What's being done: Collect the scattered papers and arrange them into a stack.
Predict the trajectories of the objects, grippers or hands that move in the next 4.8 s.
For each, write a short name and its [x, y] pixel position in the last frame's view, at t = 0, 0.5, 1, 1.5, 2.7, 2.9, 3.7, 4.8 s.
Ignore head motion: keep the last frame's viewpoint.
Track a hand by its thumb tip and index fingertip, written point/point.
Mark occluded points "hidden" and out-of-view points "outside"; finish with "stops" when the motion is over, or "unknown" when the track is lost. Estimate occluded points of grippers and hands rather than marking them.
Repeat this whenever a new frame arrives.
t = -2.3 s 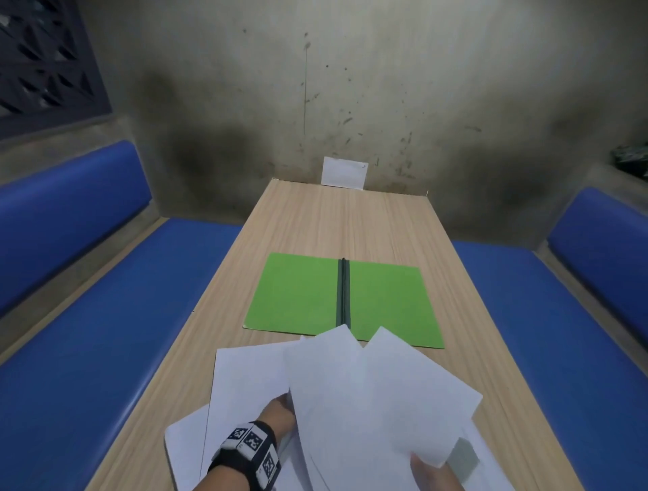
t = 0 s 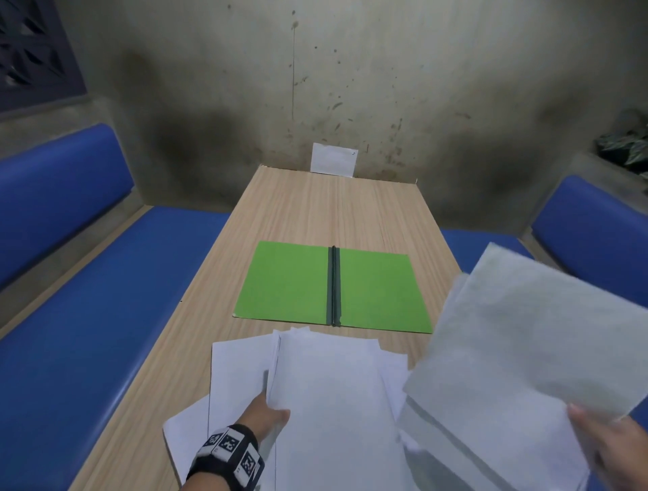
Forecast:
stack of white papers: [339, 415] [346, 414] [346, 397] [349, 381] [349, 408] [343, 416] [339, 387] [252, 411]
left hand: [291, 415]/[290, 397] [291, 374]/[284, 385] [310, 405]/[293, 390] [306, 408]/[302, 382] [287, 357]/[287, 340] [283, 330]/[276, 344] [301, 385]/[291, 389] [210, 407]/[196, 411]
right hand: [559, 408]/[556, 396] [397, 419]/[401, 419] [378, 400]/[390, 389] [394, 393]/[389, 382] [435, 350]/[403, 365] [404, 347]/[398, 366] [367, 390]/[373, 381] [386, 464]/[409, 423]

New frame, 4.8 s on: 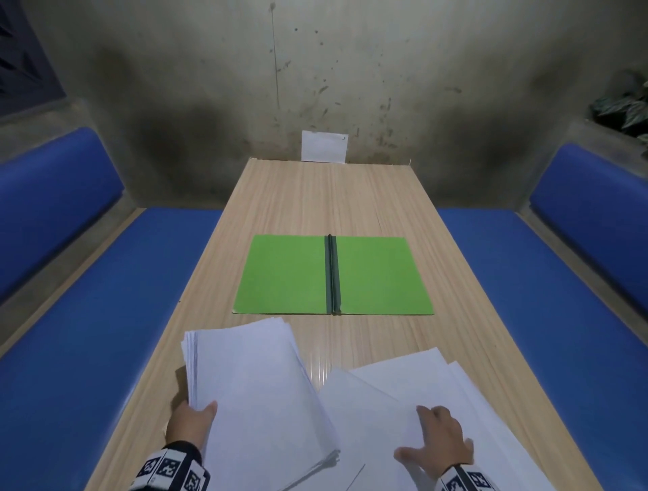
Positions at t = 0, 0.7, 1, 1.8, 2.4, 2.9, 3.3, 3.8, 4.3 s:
stack of white papers: [258, 405] [258, 419] [267, 415] [274, 416] [291, 406] [343, 376] [345, 349] [344, 365] [344, 368]
left hand: [215, 404]/[202, 409] [214, 422]/[205, 427] [227, 418]/[208, 434] [233, 423]/[230, 418] [244, 395]/[240, 385] [263, 340]/[277, 338] [288, 349]/[273, 327] [290, 308]/[281, 307] [311, 363]/[310, 344]
right hand: [393, 446]/[414, 405] [395, 429]/[418, 417] [405, 428]/[414, 435] [446, 442]/[475, 437] [480, 325]/[482, 324] [367, 393]/[369, 379] [382, 363]/[387, 349] [414, 303]/[406, 323] [372, 360]/[380, 336]

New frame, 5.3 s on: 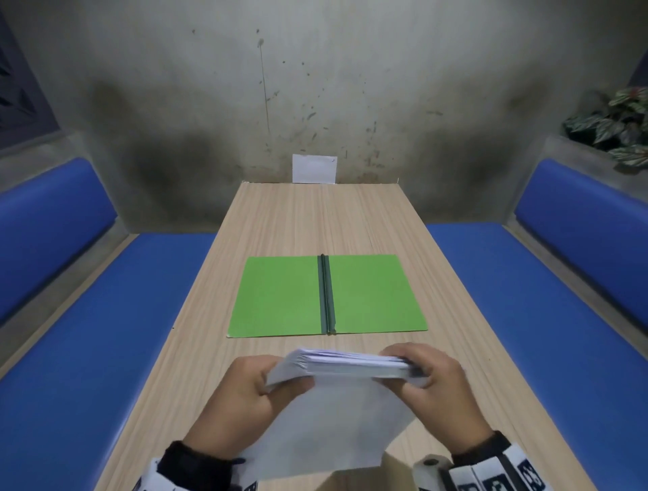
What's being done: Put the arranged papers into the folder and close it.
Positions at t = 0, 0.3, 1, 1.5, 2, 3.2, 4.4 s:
stack of white papers: [334, 410] [332, 409] [341, 382] [340, 385] [339, 389] [333, 391] [364, 388]
left hand: [315, 383]/[297, 391] [264, 401]/[276, 366] [289, 380]/[265, 345] [275, 350]/[266, 341] [284, 363]/[266, 337] [289, 377]/[261, 364] [330, 371]/[335, 356]
right hand: [370, 384]/[371, 349] [412, 400]/[417, 342] [413, 365]/[404, 357] [405, 348]/[407, 366] [404, 393]/[406, 378] [390, 392]/[397, 374] [366, 354]/[362, 344]

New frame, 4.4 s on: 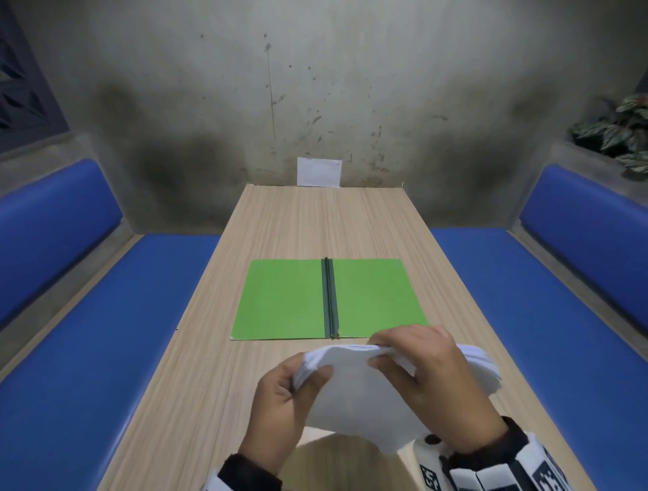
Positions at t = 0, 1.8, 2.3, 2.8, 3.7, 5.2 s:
green folder: [330, 298] [330, 298] hidden hidden [317, 403] [385, 399]

